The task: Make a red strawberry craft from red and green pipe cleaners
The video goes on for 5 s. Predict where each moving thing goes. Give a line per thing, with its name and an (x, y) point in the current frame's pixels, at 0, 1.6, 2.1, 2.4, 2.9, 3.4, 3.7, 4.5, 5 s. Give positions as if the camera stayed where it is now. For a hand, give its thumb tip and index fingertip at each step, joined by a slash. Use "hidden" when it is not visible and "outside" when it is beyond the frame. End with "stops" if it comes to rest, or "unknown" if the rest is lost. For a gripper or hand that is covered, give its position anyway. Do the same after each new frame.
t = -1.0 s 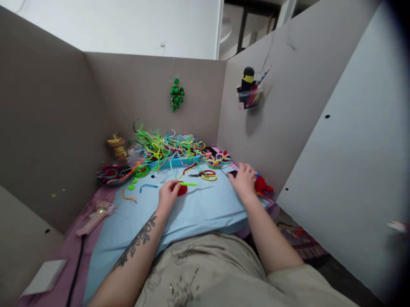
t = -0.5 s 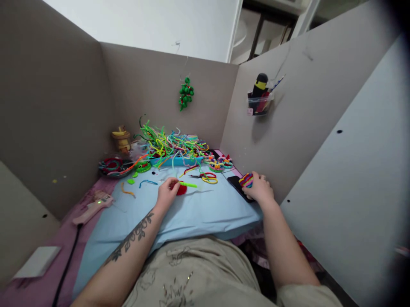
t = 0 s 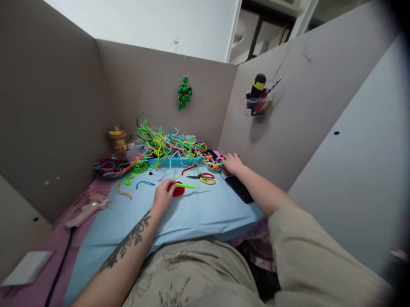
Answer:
coiled lime green pipe cleaner: (185, 186) (185, 174) (184, 174) (183, 174) (182, 175) (178, 176) (178, 176) (184, 167) (177, 168)
thin metal rod: hidden (203, 174) (202, 175) (202, 177) (202, 178) (199, 179) (197, 179) (195, 173) (194, 170)
black smartphone: (239, 189) (232, 179) (232, 179) (232, 177) (234, 176) (234, 178) (233, 180) (230, 173) (230, 173)
left hand: (176, 185)/(177, 185) (176, 173)/(174, 174) unknown
right hand: (226, 165)/(224, 163) (243, 193)/(240, 189) (238, 193)/(240, 187) (241, 192)/(240, 190) (240, 193)/(238, 189) (240, 190)/(239, 186) (237, 185)/(237, 179) (186, 171)/(187, 162) (231, 178)/(229, 177)

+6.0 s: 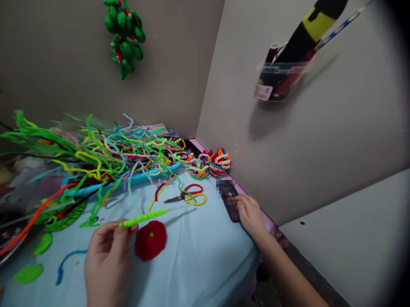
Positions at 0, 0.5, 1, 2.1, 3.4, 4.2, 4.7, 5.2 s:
coiled lime green pipe cleaner: (143, 218) (155, 231) (158, 230) (158, 226) (164, 229) (151, 228) (156, 234) (154, 233)
thin metal rod: hidden hidden hidden hidden (192, 227) hidden hidden (201, 218)
left hand: (124, 224)/(121, 225) (147, 235)/(141, 233) (151, 235)/(146, 230) (153, 231)/(148, 229) (150, 233)/(144, 232) (144, 229)/(140, 223) (153, 239)/(152, 230) (155, 236)/(151, 234)
right hand: (240, 202)/(233, 200) (162, 234)/(156, 228) (168, 233)/(162, 229) (166, 229)/(160, 225) (237, 197)/(232, 189) (168, 230)/(163, 226) (167, 233)/(164, 235) (171, 230)/(166, 229)

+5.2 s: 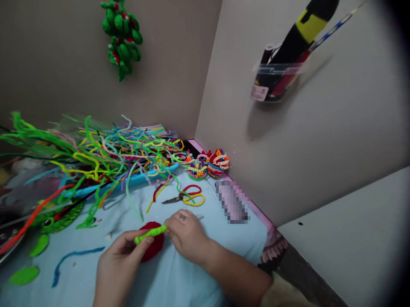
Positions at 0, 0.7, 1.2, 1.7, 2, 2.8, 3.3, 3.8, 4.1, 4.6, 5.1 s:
coiled lime green pipe cleaner: (151, 233) (158, 234) (158, 232) (162, 230) (159, 233) (157, 236) (158, 238) (160, 237) (159, 239) (163, 241) (164, 235)
left hand: (152, 237)/(148, 235) (154, 243)/(156, 236) (152, 240)/(153, 238) (152, 243)/(157, 234) (155, 241)/(156, 236) (156, 245)/(156, 233) (153, 242)/(156, 241) (154, 242)/(156, 241) (153, 244)/(155, 244) (159, 248)/(160, 245) (156, 243)/(161, 237)
right hand: (168, 230)/(163, 229) (168, 234)/(162, 233) (164, 234)/(160, 229) (165, 234)/(160, 228) (162, 235)/(160, 232) (164, 239)/(163, 235) (164, 241)/(164, 238) (164, 240)/(162, 236) (164, 243)/(161, 238) (169, 242)/(165, 243) (166, 237)/(160, 233)

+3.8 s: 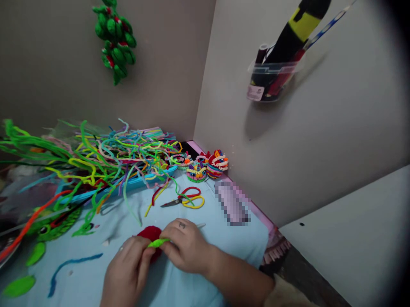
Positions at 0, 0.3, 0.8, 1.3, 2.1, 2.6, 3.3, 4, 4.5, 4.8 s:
coiled lime green pipe cleaner: (158, 243) (157, 245) (161, 247) (163, 240) (156, 243) (159, 240) (158, 239) (155, 243) (149, 239) (150, 239)
thin metal rod: (201, 225) (201, 225) (198, 225) (198, 224) (198, 226) (198, 225) (199, 223) (201, 224) (180, 224) (180, 223)
black smartphone: (232, 203) (232, 203) (232, 203) (232, 203) (232, 203) (232, 203) (232, 203) (232, 203) (224, 196) (226, 196)
left hand: (151, 248)/(154, 247) (151, 250)/(153, 250) (157, 254)/(158, 252) (154, 250)/(159, 242) (154, 250)/(155, 247) (153, 250)/(156, 240) (155, 246)/(156, 245) (159, 247)/(158, 247) (148, 244)/(148, 242) (149, 245)/(148, 244)
right hand: (162, 246)/(160, 242) (162, 248)/(159, 244) (168, 248)/(163, 249) (165, 243)/(159, 238) (160, 246)/(157, 239) (164, 241)/(158, 235) (162, 240)/(160, 236) (163, 242)/(159, 240) (216, 204)/(229, 185) (226, 208)/(238, 189)

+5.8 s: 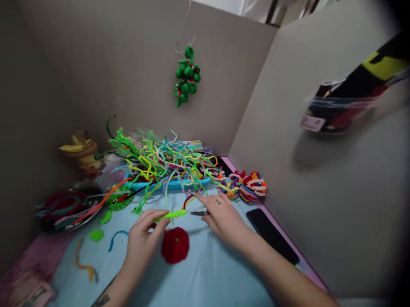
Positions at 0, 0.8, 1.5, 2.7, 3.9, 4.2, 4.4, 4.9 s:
coiled lime green pipe cleaner: (172, 215) (135, 221) (121, 218) (166, 209) (180, 228) stops
thin metal rod: (195, 211) (163, 223) (154, 228) (201, 206) (198, 201) stops
left hand: (168, 218)/(166, 213) (152, 219)/(151, 219) (135, 218)/(135, 219) (152, 218)/(151, 218) (174, 232)/(177, 230) (172, 230)/(174, 232) (175, 235)/(181, 226) (174, 234)/(179, 227)
right hand: (206, 215)/(199, 201) (174, 228)/(168, 228) (171, 233)/(162, 229) (212, 204)/(209, 205) (182, 229)/(178, 228) stops

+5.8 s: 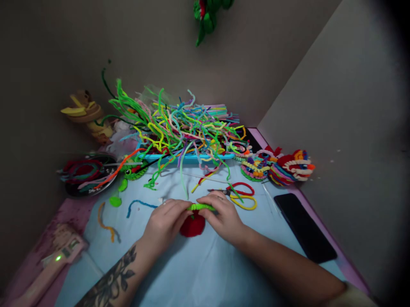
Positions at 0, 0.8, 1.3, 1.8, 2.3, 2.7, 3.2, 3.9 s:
right hand: (201, 209)/(197, 204) (200, 211)/(198, 209) (200, 212)/(195, 210) (201, 209)/(198, 203) (202, 211)/(198, 212) (202, 209)/(199, 211) (201, 208)/(197, 201) (202, 206)/(197, 203)

